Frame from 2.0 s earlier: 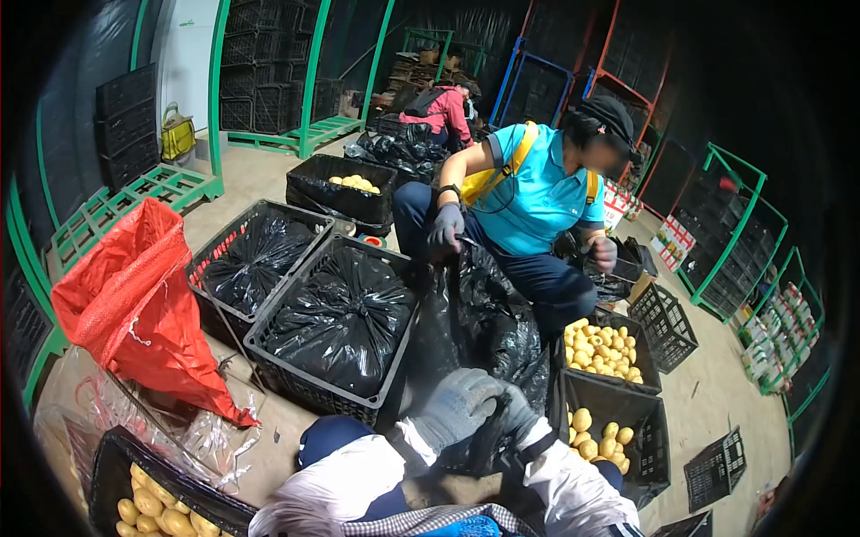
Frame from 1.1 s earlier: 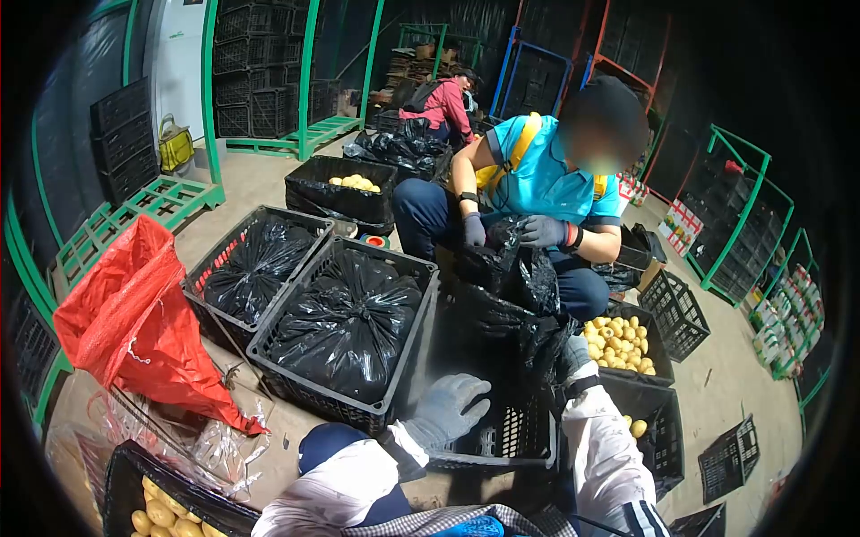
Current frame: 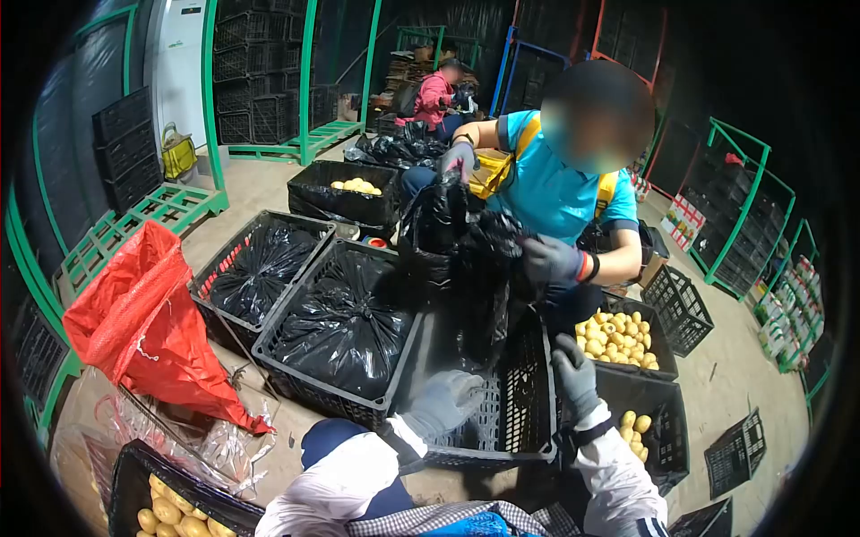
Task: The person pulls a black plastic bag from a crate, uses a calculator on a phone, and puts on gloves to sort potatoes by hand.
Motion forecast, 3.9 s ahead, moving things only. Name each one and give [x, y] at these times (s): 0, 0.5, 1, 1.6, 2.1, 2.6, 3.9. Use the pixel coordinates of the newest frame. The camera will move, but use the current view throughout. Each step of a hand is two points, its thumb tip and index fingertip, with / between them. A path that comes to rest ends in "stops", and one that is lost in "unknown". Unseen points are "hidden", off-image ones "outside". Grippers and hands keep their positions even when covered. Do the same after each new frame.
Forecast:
left hand: [481, 398]/[479, 382] [483, 406]/[482, 390] [483, 407]/[481, 391] [484, 410]/[482, 393] [485, 409]/[482, 394] [483, 411]/[481, 395] [485, 418]/[482, 401]
right hand: [555, 355]/[558, 341] [483, 471]/[486, 448] [485, 463]/[496, 452] [483, 463]/[493, 453] stops

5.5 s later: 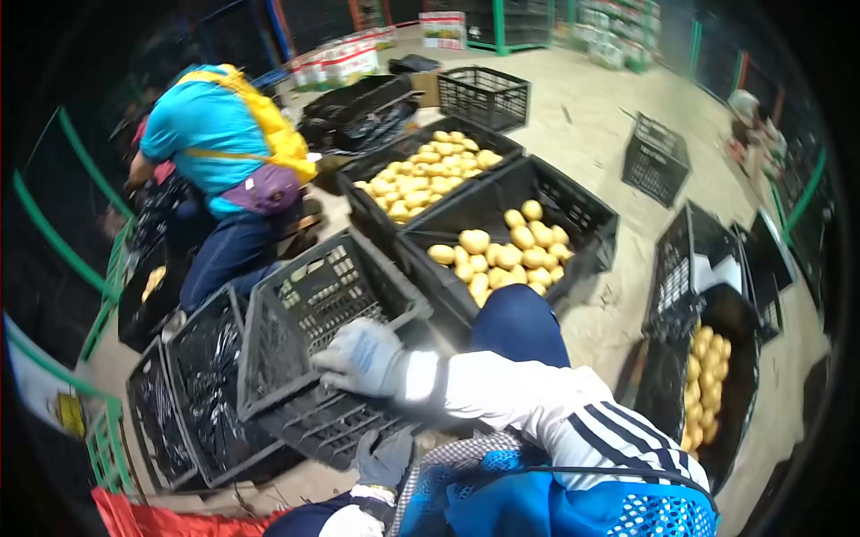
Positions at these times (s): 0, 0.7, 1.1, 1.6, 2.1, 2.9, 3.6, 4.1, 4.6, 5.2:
empty black plastic crate: [336, 342] [394, 225] [577, 114] [618, 177] stops
pair of grey work gloves: hidden hidden hidden hidden hidden [372, 426] [394, 413] [403, 414] [397, 434] [397, 434]
left hand: [390, 446]/[395, 432] [425, 403]/[426, 383] [604, 192]/[596, 186] [342, 344]/[332, 335] [306, 416]/[308, 404] [310, 421]/[324, 429] [379, 383]/[386, 383] [391, 393]/[402, 385] [443, 508]/[442, 497] [407, 497]/[402, 480]
right hand: [329, 376]/[326, 364] [517, 333]/[509, 300] [639, 81]/[640, 66] [558, 206]/[554, 188] [456, 300]/[444, 300] [362, 464]/[328, 459] [382, 367]/[380, 376] [387, 357]/[405, 361] [388, 400]/[389, 379] [480, 458]/[463, 450]

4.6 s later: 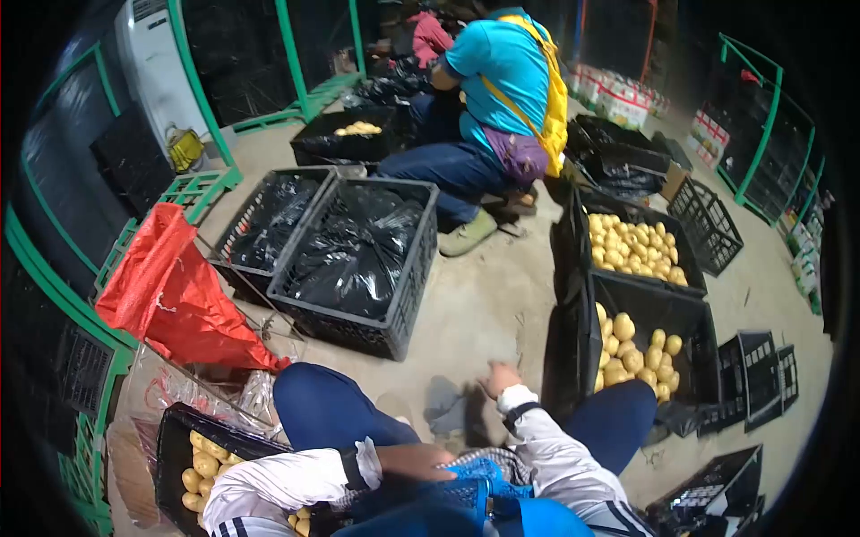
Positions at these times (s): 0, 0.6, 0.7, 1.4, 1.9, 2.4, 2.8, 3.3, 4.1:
left hand: [452, 482]/[454, 475] [437, 450]/[449, 436] [447, 462]/[462, 445] [481, 473]/[473, 474] [466, 482]/[472, 479] [448, 466]/[459, 473] [421, 489]/[437, 486] [433, 496]/[460, 470] [475, 484]/[468, 480]
right hand: [478, 376]/[492, 363] [525, 470]/[521, 455] [517, 490]/[509, 481] [496, 493]/[490, 494] [507, 492]/[502, 497] [473, 474]/[466, 478] [491, 481]/[482, 477] [506, 486]/[499, 469] [501, 487]/[499, 476]

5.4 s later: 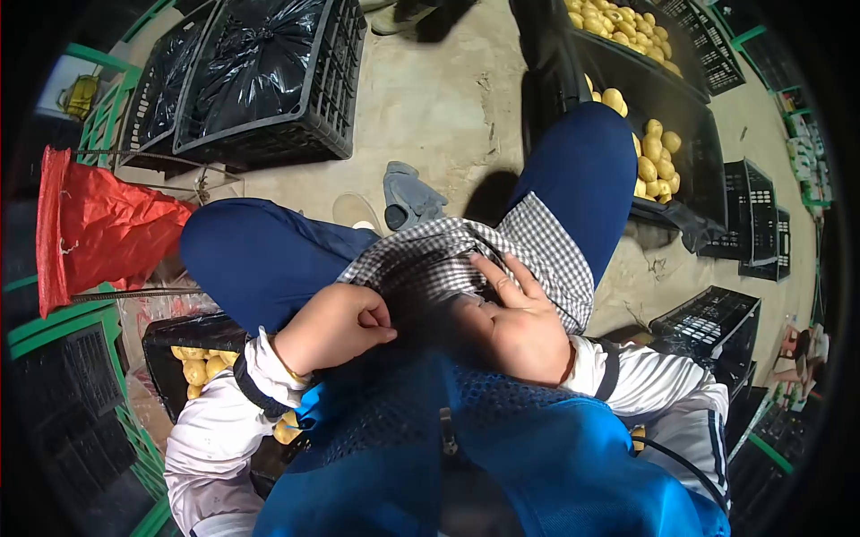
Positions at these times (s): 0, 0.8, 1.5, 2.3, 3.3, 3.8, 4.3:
left hand: [387, 338]/[383, 329] [431, 302]/[422, 297] [416, 339]/[397, 326] [355, 360]/[345, 352] [409, 309]/[409, 302] [399, 344]/[408, 338] [456, 322]/[460, 297]
right hand: [479, 330]/[464, 306] [451, 319]/[457, 311] [464, 336]/[456, 317] [439, 331]/[442, 326] [453, 312]/[460, 308] [446, 346]/[445, 336] [490, 326]/[476, 317]

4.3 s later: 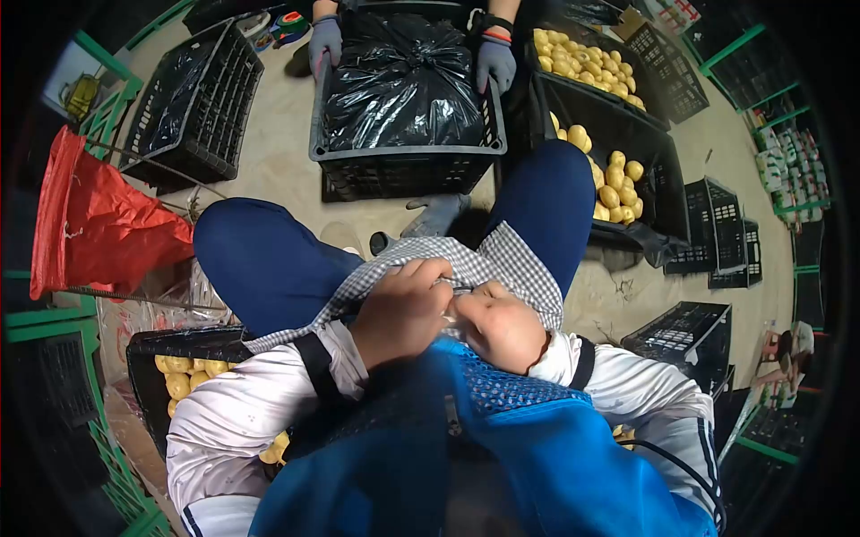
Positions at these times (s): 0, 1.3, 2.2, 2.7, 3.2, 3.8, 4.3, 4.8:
smartphone with white lanyard: hidden [404, 196] [395, 125] [436, 112] [423, 125] [429, 135] stops
left hand: [441, 320]/[445, 298] [368, 211]/[355, 170] [376, 149]/[375, 145] [421, 141]/[440, 135] [384, 122]/[414, 121] [387, 129]/[420, 129] [387, 130]/[415, 130] unknown
right hand: [471, 323]/[458, 315] [480, 266]/[459, 265] [457, 191]/[464, 207] [460, 109]/[424, 106] [453, 127]/[432, 115] [446, 122]/[428, 125] [454, 116]/[428, 122] [431, 152]/[431, 122]

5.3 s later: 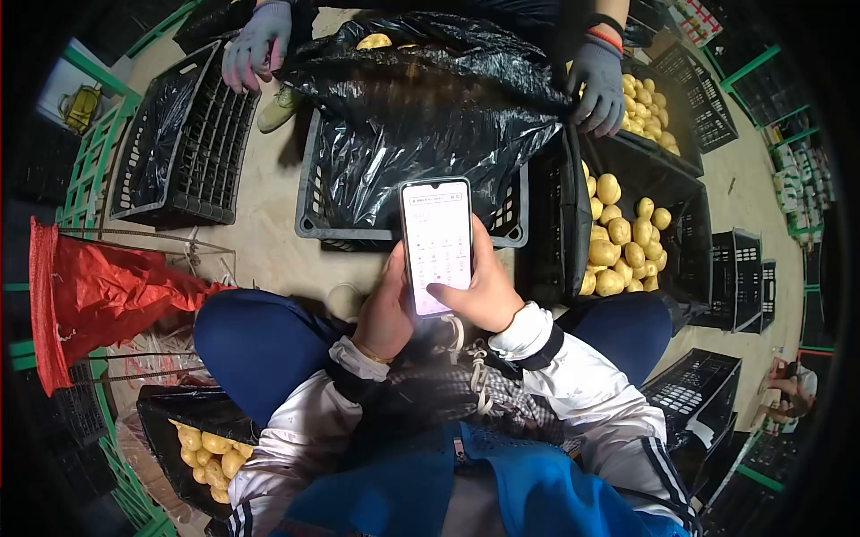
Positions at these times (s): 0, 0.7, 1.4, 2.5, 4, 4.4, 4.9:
right hand: [436, 287]/[457, 208] [454, 288]/[446, 205] [450, 293]/[447, 204] [458, 274]/[439, 208] [438, 296]/[457, 197] [461, 292]/[449, 201] [464, 291]/[445, 201]

